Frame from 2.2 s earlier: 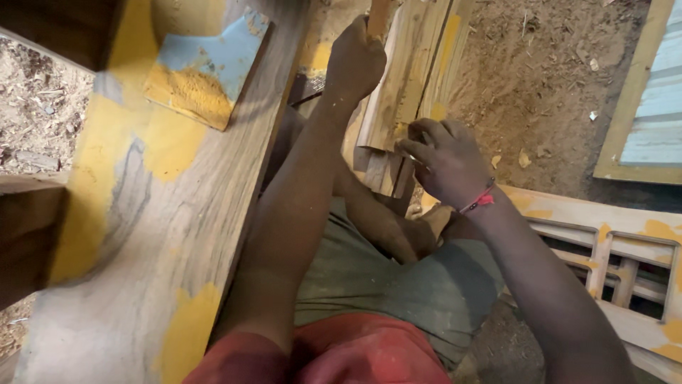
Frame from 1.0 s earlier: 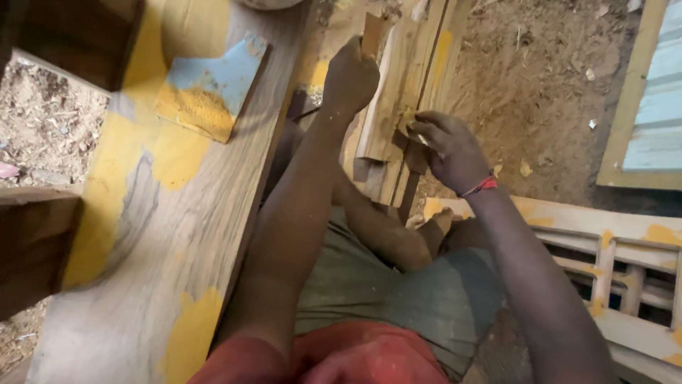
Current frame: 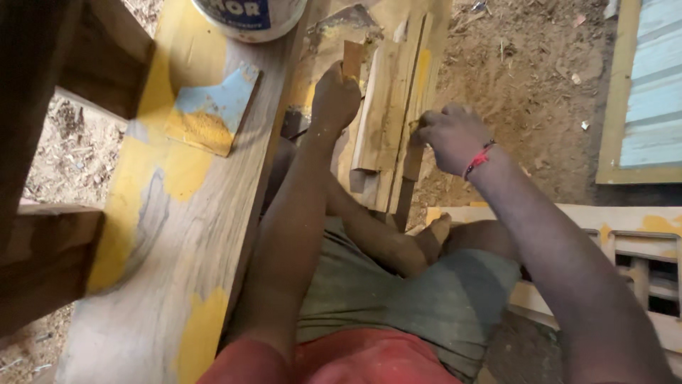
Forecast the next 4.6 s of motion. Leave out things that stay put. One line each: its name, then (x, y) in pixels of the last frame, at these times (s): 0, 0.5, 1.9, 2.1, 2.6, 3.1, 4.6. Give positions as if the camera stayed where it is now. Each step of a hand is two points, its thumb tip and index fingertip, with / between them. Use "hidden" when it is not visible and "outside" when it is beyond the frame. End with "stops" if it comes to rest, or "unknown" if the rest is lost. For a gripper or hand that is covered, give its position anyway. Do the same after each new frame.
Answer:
narrow orange putty scraper: (418, 130) (400, 153) (423, 191) (421, 146) (414, 116) (399, 122) (392, 126)
right hand: (437, 143)/(416, 140) (416, 145)/(397, 145) (422, 173)/(417, 165) (433, 127)/(423, 125) (408, 120)/(408, 112) (398, 126)/(400, 118) (393, 128)/(394, 121)

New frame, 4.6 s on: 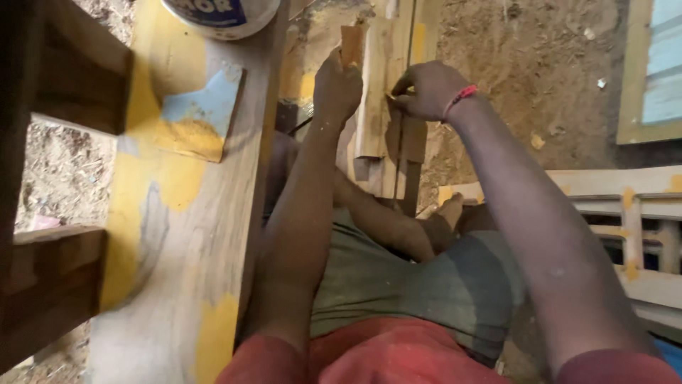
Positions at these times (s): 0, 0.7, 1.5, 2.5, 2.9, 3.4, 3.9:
wide orange-brown scraper card: (352, 46) (346, 44) (362, 58) (371, 64) (370, 76) (374, 88) (366, 95)
narrow orange putty scraper: (395, 100) (385, 163) (453, 185) (430, 177) stops
left hand: (352, 63)/(349, 47) (344, 62)/(337, 37) (368, 63)/(361, 55) (382, 32)/(380, 45) (381, 56)/(379, 62) (382, 63)/(377, 67) (382, 66)/(376, 64)
right hand: (396, 103)/(398, 94) (387, 170)/(389, 162) (470, 170)/(443, 162) (440, 171)/(426, 156) (435, 169)/(423, 157) (428, 173)/(416, 162) (427, 173)/(414, 163)

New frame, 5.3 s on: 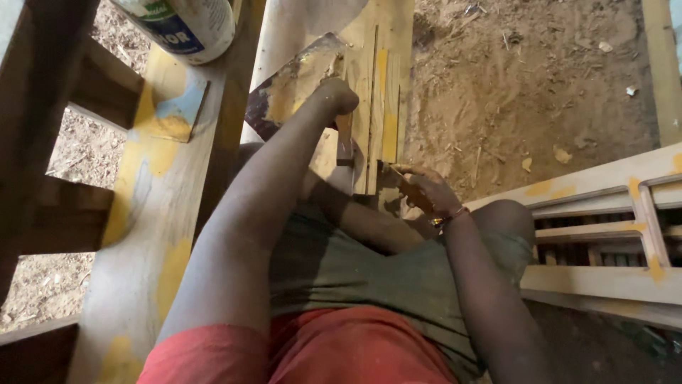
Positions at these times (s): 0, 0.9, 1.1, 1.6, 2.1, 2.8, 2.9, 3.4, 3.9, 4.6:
wide orange-brown scraper card: (343, 123) (348, 143) (349, 148) (348, 151) (325, 79) (375, 143) (379, 146) (364, 138) (321, 84) (344, 94)
narrow orange putty scraper: (409, 189) (408, 189) (407, 189) (408, 185) (425, 183) (418, 184) (416, 184) (397, 202) (438, 182) (427, 178)
left hand: (348, 102)/(346, 104) (353, 117)/(350, 124) (355, 119)/(351, 119) (354, 125)/(350, 120) (321, 88)/(317, 75) (363, 139)/(376, 131) (368, 143)/(380, 134) (359, 134)/(359, 125) (313, 93)/(305, 85) (341, 105)/(340, 95)
right hand: (408, 182)/(396, 177) (406, 179)/(393, 173) (407, 179)/(394, 172) (408, 186)/(399, 174) (433, 168)/(417, 160) (436, 168)/(410, 164) (434, 168)/(407, 167) (418, 190)/(381, 188) (461, 170)/(431, 159) (447, 168)/(424, 162)

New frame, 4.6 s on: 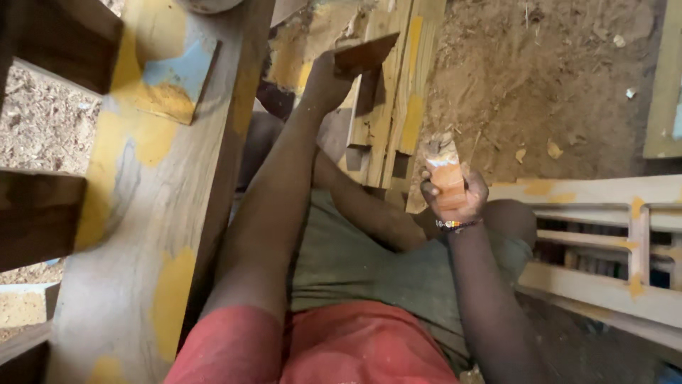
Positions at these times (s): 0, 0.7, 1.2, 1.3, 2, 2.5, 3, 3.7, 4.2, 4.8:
wide orange-brown scraper card: (364, 55) (359, 53) (357, 57) (356, 58) (350, 68) (345, 74) (342, 84) (341, 94) (333, 106) (367, 85)
narrow orange putty scraper: (447, 174) (449, 177) (452, 179) (452, 177) (455, 177) (457, 177) (459, 179) (462, 178) (460, 177) (436, 188)
left hand: (359, 69)/(358, 56) (354, 73)/(354, 56) (353, 77)/(353, 60) (352, 78)/(353, 60) (346, 86)/(350, 70) (341, 92)/(342, 75) (338, 99)/(340, 82) (336, 110)/(340, 96) (330, 122)/(339, 101) (371, 109)/(372, 90)
right hand: (472, 167)/(446, 155) (476, 171)/(445, 155) (480, 172)/(449, 153) (480, 172)/(450, 153) (483, 171)/(456, 154) (487, 173)/(458, 155) (488, 175)/(460, 156) (493, 174)/(463, 155) (492, 175)/(463, 153) (464, 177)/(431, 165)

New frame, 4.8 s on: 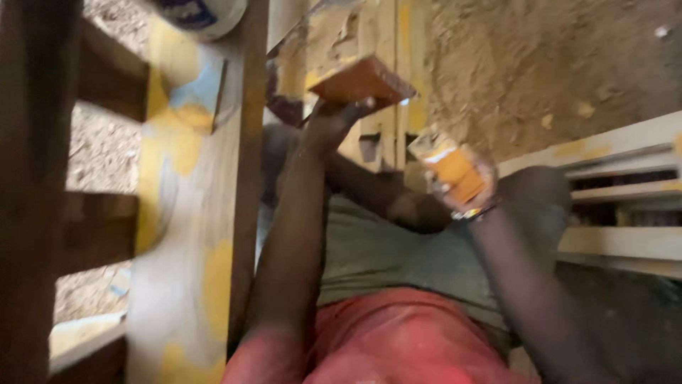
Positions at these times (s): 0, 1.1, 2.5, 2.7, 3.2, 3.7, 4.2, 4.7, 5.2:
wide orange-brown scraper card: (362, 84) (343, 42) (342, 72) (348, 79) (373, 74) (380, 139) hidden hidden hidden
narrow orange putty scraper: (449, 166) (427, 132) (457, 175) (457, 164) (444, 153) (433, 133) (411, 111) (413, 106) (412, 93)
left hand: (370, 104)/(369, 88) (349, 59)/(343, 53) (344, 72)/(328, 62) (341, 76)/(335, 75) (372, 84)/(357, 59) (388, 87)/(388, 91) (390, 84)/(389, 92) (393, 81)/(391, 88) (396, 109)/(397, 97)
right hand: (473, 150)/(440, 146) (428, 141)/(420, 126) (472, 151)/(448, 154) (473, 146)/(444, 148) (461, 141)/(438, 134) (443, 132)/(430, 115) (414, 117)/(398, 106) (426, 113)/(411, 112) (419, 101)/(404, 105)

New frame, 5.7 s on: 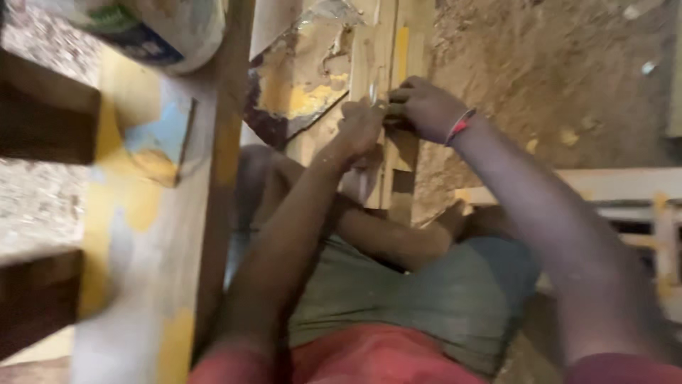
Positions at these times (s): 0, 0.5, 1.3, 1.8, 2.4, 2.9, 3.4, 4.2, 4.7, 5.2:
narrow orange putty scraper: (392, 113) (400, 78) (382, 129) (380, 148) (378, 163) (435, 172) (451, 169) (390, 108) (383, 117) (383, 125)
left hand: (380, 104)/(372, 104) (381, 105)/(378, 106) (372, 104)/(372, 104) (368, 103)/(368, 102) (374, 112)/(375, 92) (364, 120)/(370, 100) (367, 109)/(372, 87) (376, 97)/(372, 95) (371, 93)/(382, 105) (371, 93)/(375, 103)
right hand: (395, 121)/(381, 114) (407, 89)/(393, 82) (388, 138)/(373, 131) (391, 157)/(374, 155) (393, 174)/(376, 173) (452, 164)/(437, 144) (453, 157)/(451, 148) (396, 110)/(387, 94) (388, 115)/(379, 100) (393, 124)/(379, 108)

